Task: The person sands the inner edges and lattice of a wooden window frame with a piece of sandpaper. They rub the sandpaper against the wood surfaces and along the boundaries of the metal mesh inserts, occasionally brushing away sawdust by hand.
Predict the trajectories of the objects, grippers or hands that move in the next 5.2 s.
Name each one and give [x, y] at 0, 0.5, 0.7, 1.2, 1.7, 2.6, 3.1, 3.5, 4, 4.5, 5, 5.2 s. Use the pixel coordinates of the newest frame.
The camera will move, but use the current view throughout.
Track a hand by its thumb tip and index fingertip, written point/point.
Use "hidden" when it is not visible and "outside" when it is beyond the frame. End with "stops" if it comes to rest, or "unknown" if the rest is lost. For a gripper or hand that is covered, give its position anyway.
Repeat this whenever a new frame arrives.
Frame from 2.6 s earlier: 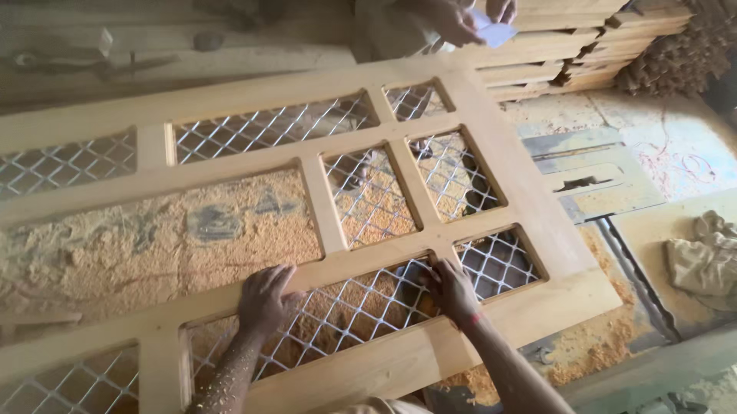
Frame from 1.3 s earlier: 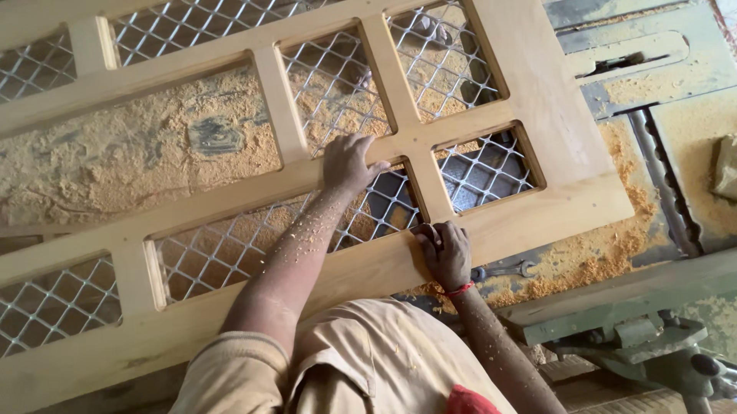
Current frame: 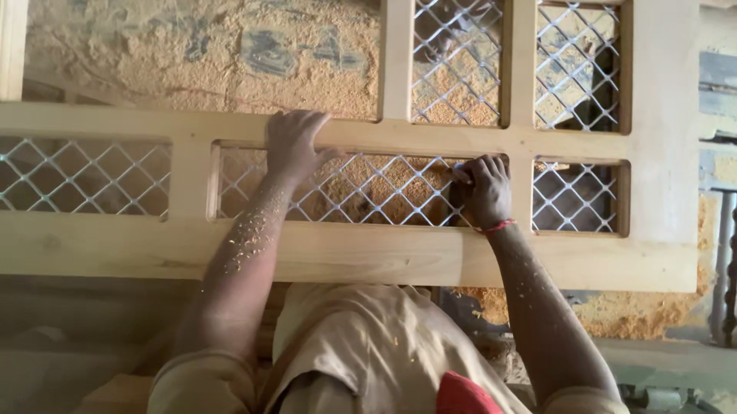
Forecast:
small blue sandpaper piece: [463, 174] [402, 150] [458, 161] [423, 143] [386, 124] [372, 3] [353, 108] [303, 142] [359, 138] [283, 148] outside outside
left hand: [347, 156]/[328, 112] [248, 179]/[219, 151] [250, 207]/[221, 185] [264, 223]/[241, 204] [308, 153]/[284, 118] [312, 135]/[286, 111] [307, 154]/[281, 118] [235, 151]/[206, 128] [246, 162]/[213, 131] [221, 160]/[201, 132] [181, 132]/[167, 119] [176, 128]/[158, 116]
right hand: [458, 173]/[466, 171] [402, 154]/[403, 150] [452, 160]/[452, 155] [391, 151]/[389, 149] [383, 125]/[387, 127] outside [351, 109]/[351, 101] [315, 153]/[310, 152] [366, 135]/[360, 134] [289, 145]/[283, 147] [338, 8]/[327, 1] [331, 1]/outside

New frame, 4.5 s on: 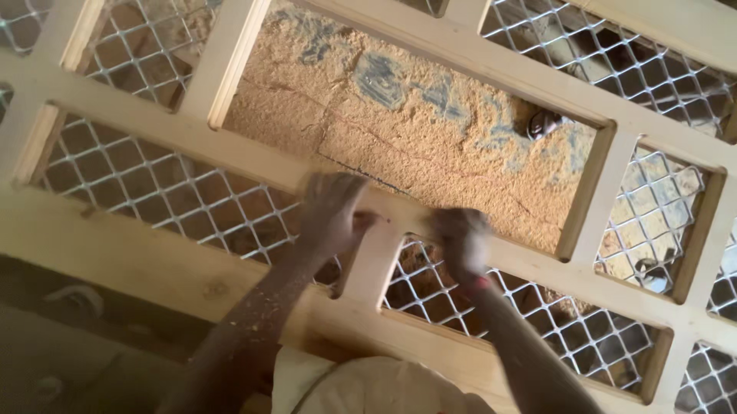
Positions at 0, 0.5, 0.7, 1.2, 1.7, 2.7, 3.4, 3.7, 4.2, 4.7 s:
small blue sandpaper piece: [431, 221] [536, 101] [528, 90] [567, 105] [418, 43] [440, 39] [477, 78] [444, 55] outside [622, 169]
left hand: [381, 219]/[364, 176] [343, 168]/[329, 145] [340, 161]/[323, 139] [347, 154]/[331, 135] [349, 155]/[331, 137] [373, 161]/[349, 145] [377, 162]/[351, 150] [377, 161]/[354, 143] [373, 161]/[349, 144] [387, 185]/[367, 161]
right hand: [438, 221]/[430, 219] [540, 111]/[535, 102] [527, 94]/[524, 88] [571, 105]/[562, 106] [426, 52]/[421, 46] [437, 36]/[435, 39] [482, 69]/[476, 66] [444, 55]/[451, 52] [361, 6]/[355, 5] [613, 166]/[614, 176]

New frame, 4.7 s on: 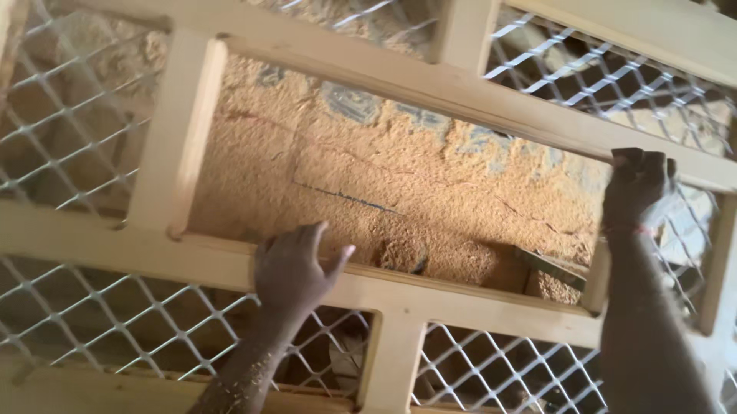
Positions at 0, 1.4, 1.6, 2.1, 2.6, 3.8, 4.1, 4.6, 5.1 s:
small blue sandpaper piece: [624, 156] hidden hidden hidden hidden [545, 121] [540, 119] [367, 117] [511, 216]
left hand: [352, 250]/[324, 222] [540, 91]/[547, 61] [556, 88]/[562, 58] [584, 94]/[585, 65] [596, 85]/[582, 86] [540, 114]/[558, 110] [537, 117]/[554, 107] [368, 110]/[366, 111] [497, 210]/[494, 192]
right hand: [613, 154]/[615, 165] [474, 233]/[491, 204] [471, 232]/[486, 203] [466, 232]/[479, 208] [459, 237]/[469, 214] [457, 230]/[468, 208] [454, 232]/[467, 206] [453, 229]/[458, 201] [528, 244]/[506, 215]

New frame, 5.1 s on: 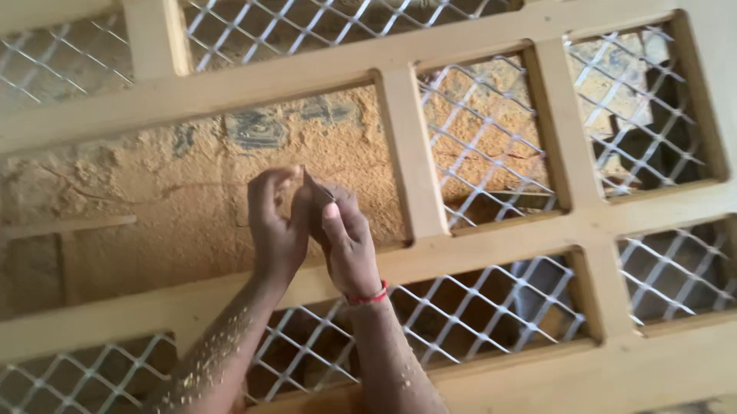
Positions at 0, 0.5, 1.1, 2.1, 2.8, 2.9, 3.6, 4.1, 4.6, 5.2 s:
small blue sandpaper piece: [317, 189] [457, 78] [406, 43] [519, 21] [494, 159] [441, 97] [397, 104] [417, 173] [534, 234] [401, 101]
left hand: [304, 189]/[294, 175] [430, 239]/[381, 194] [428, 220]/[380, 178] [430, 221]/[385, 181] [418, 219]/[392, 175] [408, 217]/[383, 179] [392, 218]/[385, 192] [383, 225]/[381, 200] [467, 324]/[457, 250] [326, 336]/[284, 290]
right hand: [332, 208]/[313, 189] [450, 102]/[448, 95] [420, 63]/[408, 59] [511, 28]/[507, 28] [501, 172]/[491, 160] [455, 120]/[444, 99] [416, 127]/[401, 97] [436, 188]/[424, 183] [538, 250]/[537, 240] [420, 124]/[398, 110]

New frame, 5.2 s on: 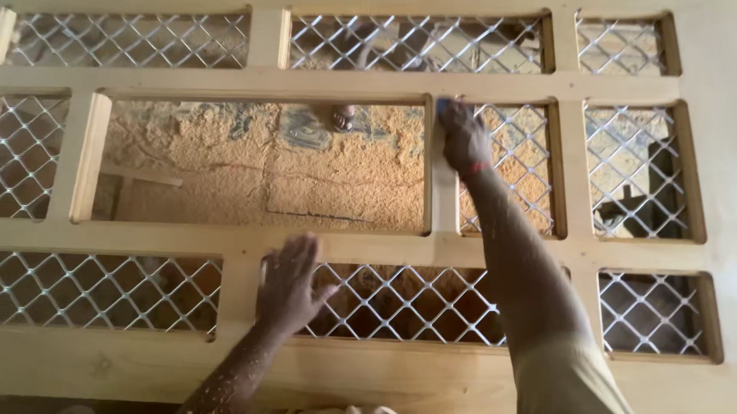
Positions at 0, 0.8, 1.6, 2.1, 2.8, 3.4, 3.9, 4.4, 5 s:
small blue sandpaper piece: [444, 107] [291, 272] [316, 400] [459, 405] [464, 398] outside outside [725, 336] [705, 124]
left hand: [337, 287]/[313, 236] outside/[271, 361] [273, 406]/[248, 364] outside/[284, 383] [331, 370]/[292, 316] [439, 309]/[428, 262] [499, 307]/[486, 250] [512, 292]/[478, 245] [532, 292]/[495, 251]
right hand: [456, 129]/[441, 113] [315, 299]/[288, 279] outside/[318, 413] outside/[454, 409] outside/[458, 403] outside outside [714, 372]/[719, 348] [685, 142]/[689, 122]

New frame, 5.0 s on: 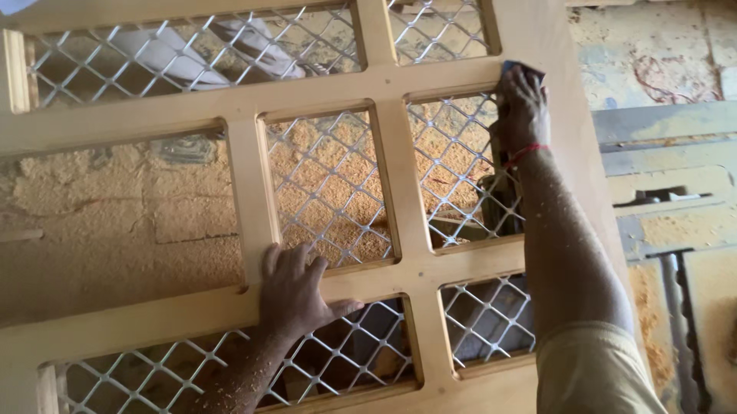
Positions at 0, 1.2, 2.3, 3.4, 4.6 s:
small blue sandpaper piece: [519, 72] [389, 144] [504, 252] [441, 262] [547, 237]
left hand: [357, 303]/[320, 263] [356, 301]/[321, 255] [352, 322]/[319, 261] [333, 323]/[313, 258] [458, 283]/[454, 238]
right hand: [507, 96]/[505, 74] [392, 171]/[385, 146] [464, 286]/[468, 261] [441, 293]/[440, 281] [505, 259]/[517, 242]

